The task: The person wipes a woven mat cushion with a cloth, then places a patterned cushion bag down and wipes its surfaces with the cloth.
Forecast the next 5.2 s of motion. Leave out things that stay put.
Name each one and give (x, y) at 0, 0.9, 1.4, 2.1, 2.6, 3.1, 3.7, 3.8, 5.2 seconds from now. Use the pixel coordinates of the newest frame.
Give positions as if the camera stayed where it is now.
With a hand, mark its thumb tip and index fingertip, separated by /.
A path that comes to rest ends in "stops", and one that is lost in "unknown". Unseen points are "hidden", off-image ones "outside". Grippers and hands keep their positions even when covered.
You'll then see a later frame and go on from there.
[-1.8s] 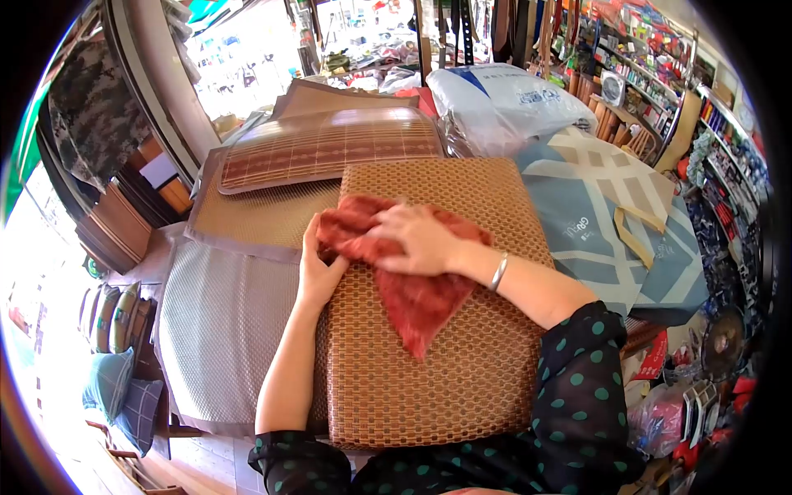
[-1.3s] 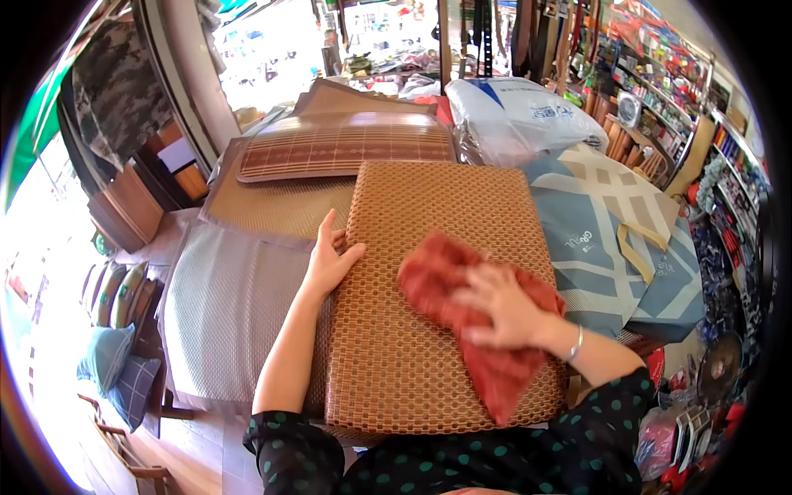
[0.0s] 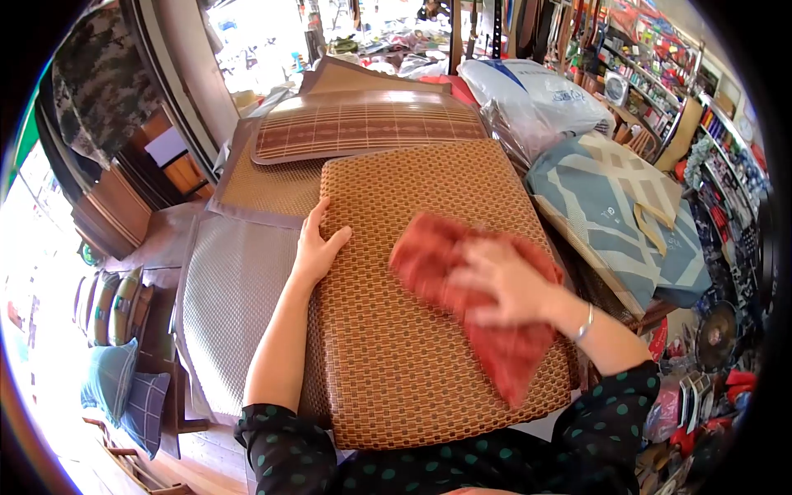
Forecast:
red cloth: (480, 295) (480, 271) (515, 366) (445, 341) (441, 323) (505, 244) (495, 286) (486, 313) (454, 223)
golden-brown woven mat cushion: (439, 291) (443, 288) (441, 283) (442, 283) (443, 282) (458, 263) (444, 282) (449, 278) (436, 292)
left hand: (347, 229)/(326, 198) (340, 224)/(325, 199) (341, 224)/(325, 201) (330, 223)/(324, 204) (331, 222)/(327, 205) (328, 219)/(327, 202) (323, 222)/(321, 206) (324, 223)/(322, 208) (338, 225)/(330, 211)
right hand: (471, 314)/(454, 275) (469, 282)/(452, 245) (528, 395)/(501, 364) (444, 352)/(411, 322) (433, 352)/(395, 319) (475, 272)/(463, 231) (477, 301)/(462, 253) (468, 354)/(439, 308) (452, 229)/(440, 195)

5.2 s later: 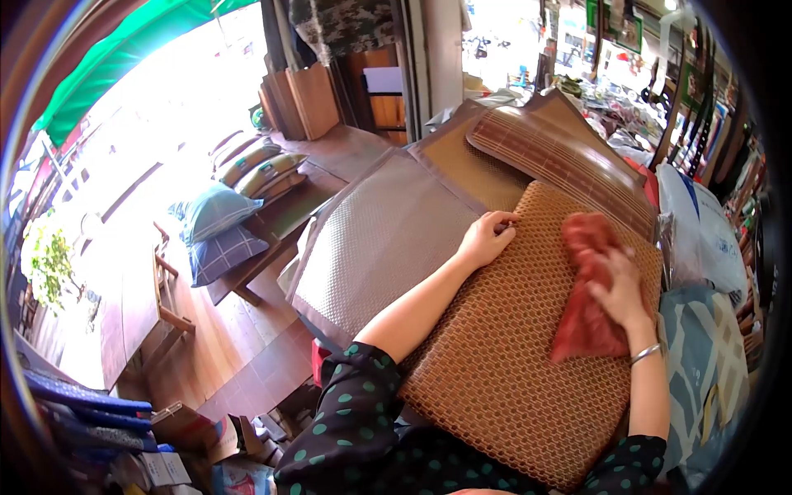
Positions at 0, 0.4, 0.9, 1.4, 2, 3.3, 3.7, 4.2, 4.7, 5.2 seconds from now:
red cloth: (594, 291) (555, 368) (576, 361) (611, 328) (574, 332) (603, 361) (580, 300) (575, 359) (586, 359) (586, 359)
golden-brown woven mat cushion: (544, 334) (524, 330) (523, 332) (529, 326) (563, 332) (560, 333) (561, 340) (581, 351) (526, 436) (526, 436)
blue and beige patterned cushion bag: (699, 371) (699, 371) (699, 371) (699, 371) (699, 371) (699, 371) (699, 371) (699, 371) (702, 377) (655, 299)
left hand: (513, 231)/(512, 216) (515, 230)/(514, 216) (515, 229)/(514, 217) (514, 231)/(514, 218) (510, 227)/(510, 216) (511, 227)/(511, 217) (509, 228)/(510, 218) (505, 224)/(508, 213) (544, 252)/(554, 230) (582, 269)/(579, 202)
right hand: (589, 294)/(597, 261) (544, 385)/(549, 331) (561, 374)/(573, 327) (598, 335)/(617, 297) (554, 339)/(570, 294) (585, 359)/(610, 319) (570, 297)/(587, 261) (564, 365)/(583, 318) (669, 395)/(677, 388) (591, 385)/(595, 372)

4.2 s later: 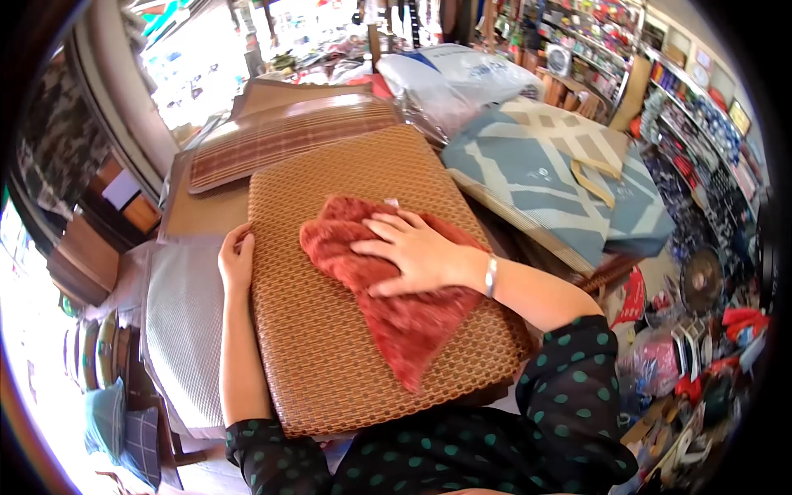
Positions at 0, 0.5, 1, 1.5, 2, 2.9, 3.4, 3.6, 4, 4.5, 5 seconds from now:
red cloth: (394, 278) (404, 269) (404, 269) (415, 297) (481, 241) (380, 239) (407, 195) (335, 292) (380, 199) (357, 174) (283, 193)
golden-brown woven mat cushion: (377, 275) (362, 405) stops
blue and beige patterned cushion bag: (541, 179) (552, 171) (407, 181) (336, 201) (317, 222) (313, 246) (323, 260) (329, 250) (331, 255) (325, 270) (317, 266)
left hand: (249, 235)/(246, 224) (275, 234)/(271, 209) (272, 231)/(234, 182) (336, 326)/(328, 260) (331, 346)/(352, 310) (324, 365)/(337, 340) (319, 375)/(332, 359) (320, 380)/(333, 363) (319, 379)/(330, 361) (332, 404)/(346, 385) (340, 407)/(354, 389)
right hand: (378, 297)/(360, 246) (528, 212)/(531, 201) (406, 294)/(398, 282) (409, 346)/(396, 274) (514, 213)/(488, 184) (355, 250)/(329, 247) (374, 214)/(357, 192) (340, 334)/(307, 317) (362, 222)/(343, 201) (340, 202)/(313, 179) (272, 227)/(244, 209)

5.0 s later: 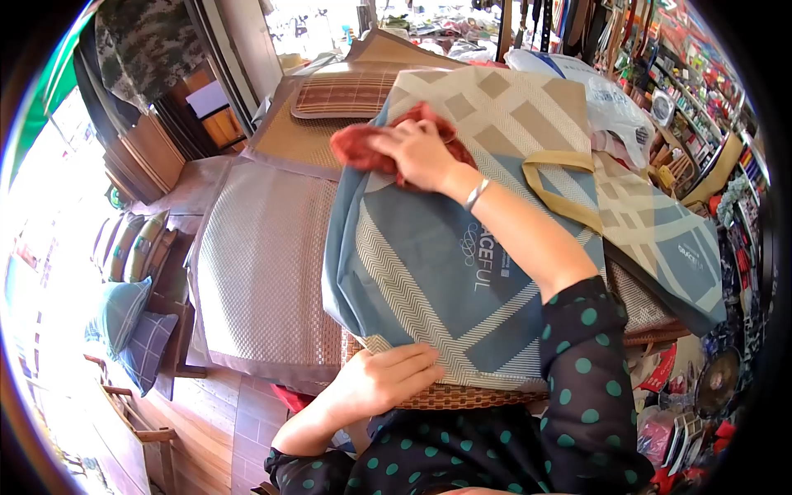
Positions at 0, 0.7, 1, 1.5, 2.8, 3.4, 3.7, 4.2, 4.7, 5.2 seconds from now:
red cloth: (402, 146) (538, 161) (472, 318) (487, 319) (487, 305) (523, 202) (512, 234) (528, 191) (535, 181) (491, 228)
blue and beige patterned cushion bag: (464, 229) (477, 241) (481, 243) (475, 232) (426, 220) (426, 218) (418, 209) (390, 237) (406, 245) (434, 247)
left hand: (416, 379)/(439, 365) (396, 359)/(415, 350) (371, 354)/(388, 347) (336, 307)/(346, 301) (418, 395)/(424, 365) (412, 385)/(417, 366) (324, 342)/(323, 335) (421, 352)/(426, 296) (434, 363)/(451, 313) (448, 388)/(472, 345)
right hand: (389, 175)/(366, 147) (516, 170)/(506, 148) (480, 336)/(449, 322) (491, 346)/(463, 330) (487, 328)/(460, 319) (505, 205)/(487, 188) (509, 242)/(488, 229) (527, 185)/(511, 168) (511, 189)/(493, 170) (488, 242)/(455, 219)

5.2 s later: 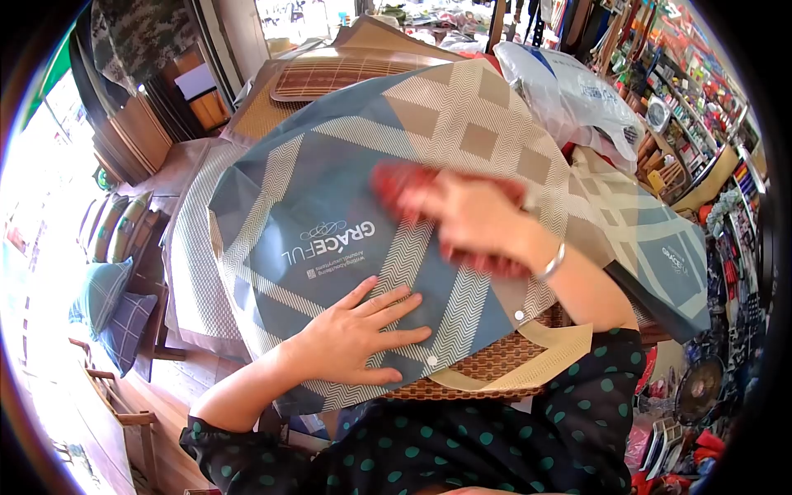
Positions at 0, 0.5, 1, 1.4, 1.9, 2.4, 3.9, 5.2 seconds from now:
red cloth: (452, 213) (389, 244) (483, 203) (483, 188) (450, 293) (553, 129) (478, 152) (449, 249)
blue and beige patterned cushion bag: (390, 229) (407, 231) (379, 228) (370, 243) (370, 235) (364, 213) (350, 225) (358, 220)
left hand: (399, 375)/(426, 332) (397, 377)/(424, 335) (307, 298)/(306, 287) (402, 323)/(393, 238) (354, 301)/(371, 237) (442, 283)/(459, 216) (379, 394)/(417, 357) (430, 363)/(472, 315)
right hand: (449, 227)/(414, 202) (397, 280)/(356, 267) (469, 218)/(443, 199) (467, 215)/(450, 203) (455, 322)/(420, 317) (555, 125)/(547, 92) (464, 171)/(444, 159) (459, 250)/(437, 247)

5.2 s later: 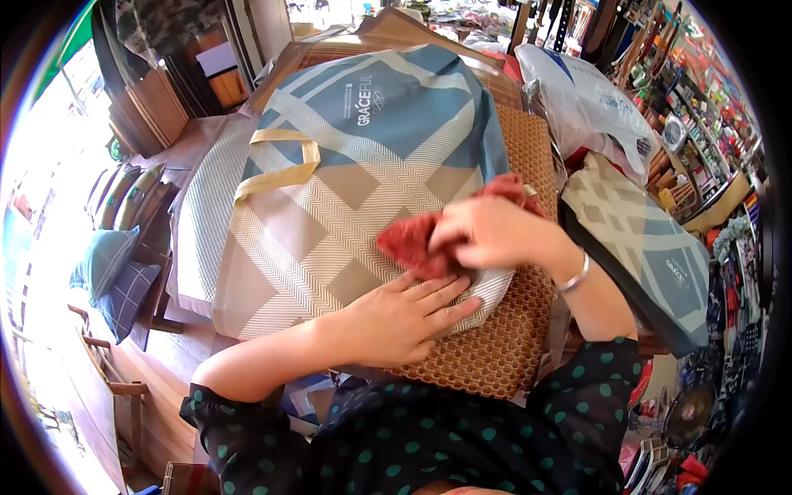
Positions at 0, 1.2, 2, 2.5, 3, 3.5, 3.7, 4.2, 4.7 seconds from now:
red cloth: (455, 229) (512, 202) (433, 204) (468, 166) (517, 158) (524, 153) (451, 215) (526, 170) (511, 152)
blue and beige patterned cushion bag: (369, 192) (424, 158) (456, 181) (429, 185) (389, 173) (367, 186) (366, 182) (373, 164) (370, 173)
left hand: (427, 341)/(473, 295) (349, 275)/(370, 254) (362, 322)/(380, 309) (284, 302)/(298, 294) (234, 245)/(249, 214) (329, 321)/(368, 296) (320, 310)/(353, 285) (260, 264)/(286, 238) (394, 287)/(415, 257)
right hand: (465, 230)/(444, 226) (499, 221)/(491, 212) (452, 230)/(426, 218) (467, 182)/(441, 170) (499, 162)/(490, 154) (505, 149)/(502, 140) (448, 239)/(427, 228) (528, 164)/(510, 151) (515, 181)/(500, 160)

